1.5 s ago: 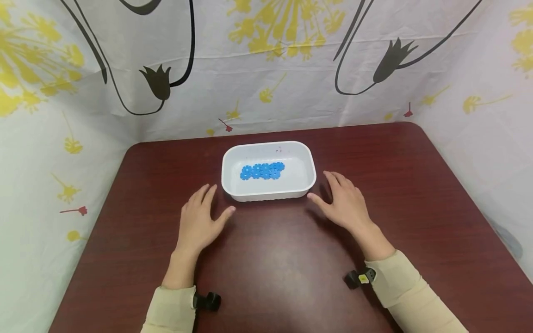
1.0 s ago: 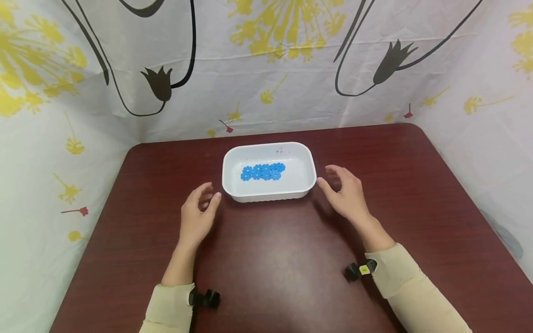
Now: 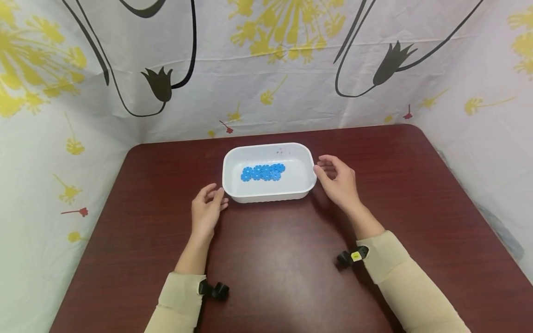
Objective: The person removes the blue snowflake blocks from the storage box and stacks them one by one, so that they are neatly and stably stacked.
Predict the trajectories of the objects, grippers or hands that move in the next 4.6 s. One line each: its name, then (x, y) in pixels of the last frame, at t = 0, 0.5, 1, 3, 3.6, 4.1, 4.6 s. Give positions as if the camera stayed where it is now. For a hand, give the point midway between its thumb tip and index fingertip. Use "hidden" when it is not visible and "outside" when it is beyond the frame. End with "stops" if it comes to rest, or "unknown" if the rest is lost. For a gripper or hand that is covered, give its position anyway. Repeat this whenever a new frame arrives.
right hand: (321, 163) (312, 160) (297, 163) (277, 168) (279, 174) stops

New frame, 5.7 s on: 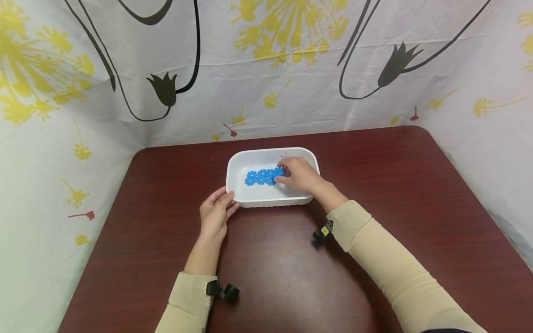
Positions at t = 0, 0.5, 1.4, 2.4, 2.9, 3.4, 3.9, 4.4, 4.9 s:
blue snowflake block: (278, 173) (283, 166) (297, 161) (316, 159) (323, 160) (327, 164) (328, 171) stops
right hand: (281, 174) (285, 167) (299, 164) (319, 161) (326, 161) (330, 165) (331, 171) (332, 175) (332, 163)

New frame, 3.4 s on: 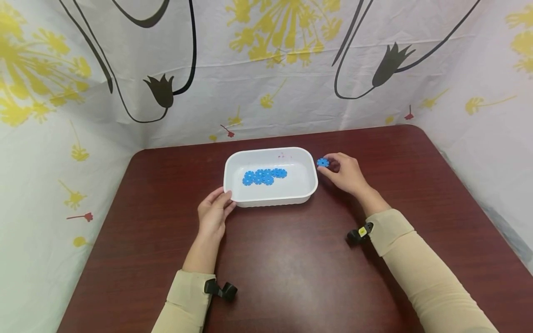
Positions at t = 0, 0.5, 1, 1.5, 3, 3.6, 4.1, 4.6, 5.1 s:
blue snowflake block: (323, 163) (324, 170) stops
right hand: (326, 164) (328, 171) (328, 174) (328, 162) (294, 153) (283, 158) (282, 163) (285, 169) (285, 174)

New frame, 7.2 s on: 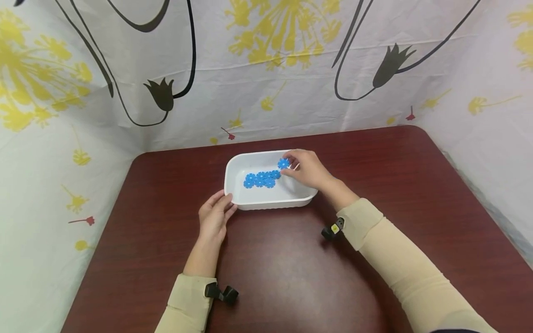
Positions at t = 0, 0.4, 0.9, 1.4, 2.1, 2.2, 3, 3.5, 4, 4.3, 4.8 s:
blue snowflake block: (284, 164) (291, 158) (301, 155) (310, 154) (322, 157) (324, 158) (325, 172) stops
right hand: (286, 166) (294, 160) (304, 156) (313, 156) (326, 158) (327, 159) (329, 173) (330, 176) (326, 161) (322, 153) (307, 152)

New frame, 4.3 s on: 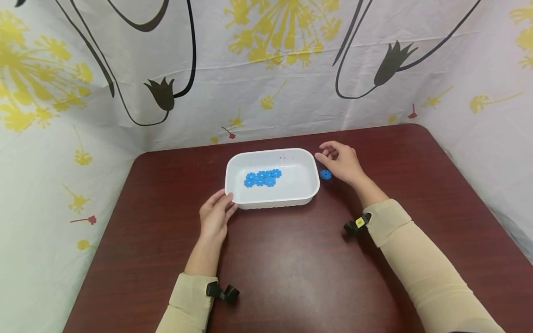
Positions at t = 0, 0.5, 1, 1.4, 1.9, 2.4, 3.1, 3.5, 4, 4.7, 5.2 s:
blue snowflake block: (277, 173) (277, 173) (277, 173) (277, 173) (277, 173) (278, 173) (280, 174) (282, 174) (279, 170) (280, 161) (286, 158)
right hand: (323, 152) (308, 151) (298, 152) (286, 157) (280, 164) (280, 175) (283, 176) (283, 174) (281, 172) (282, 163) (289, 160)

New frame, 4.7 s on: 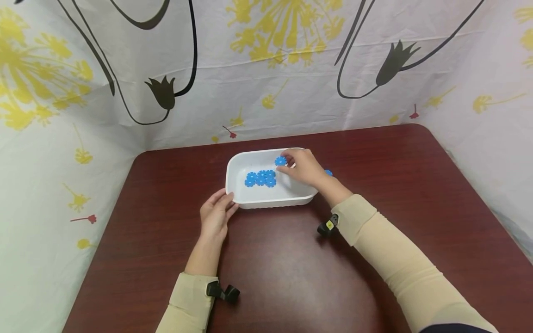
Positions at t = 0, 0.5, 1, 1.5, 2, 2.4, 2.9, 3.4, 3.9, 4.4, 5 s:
blue snowflake block: (281, 161) (287, 158) (295, 155) (304, 152) (314, 151) (322, 154) (326, 162) (328, 168) (328, 173) stops
right hand: (283, 163) (291, 159) (298, 157) (306, 154) (318, 153) (326, 156) (330, 163) (332, 170) (331, 174) (331, 173) (327, 153)

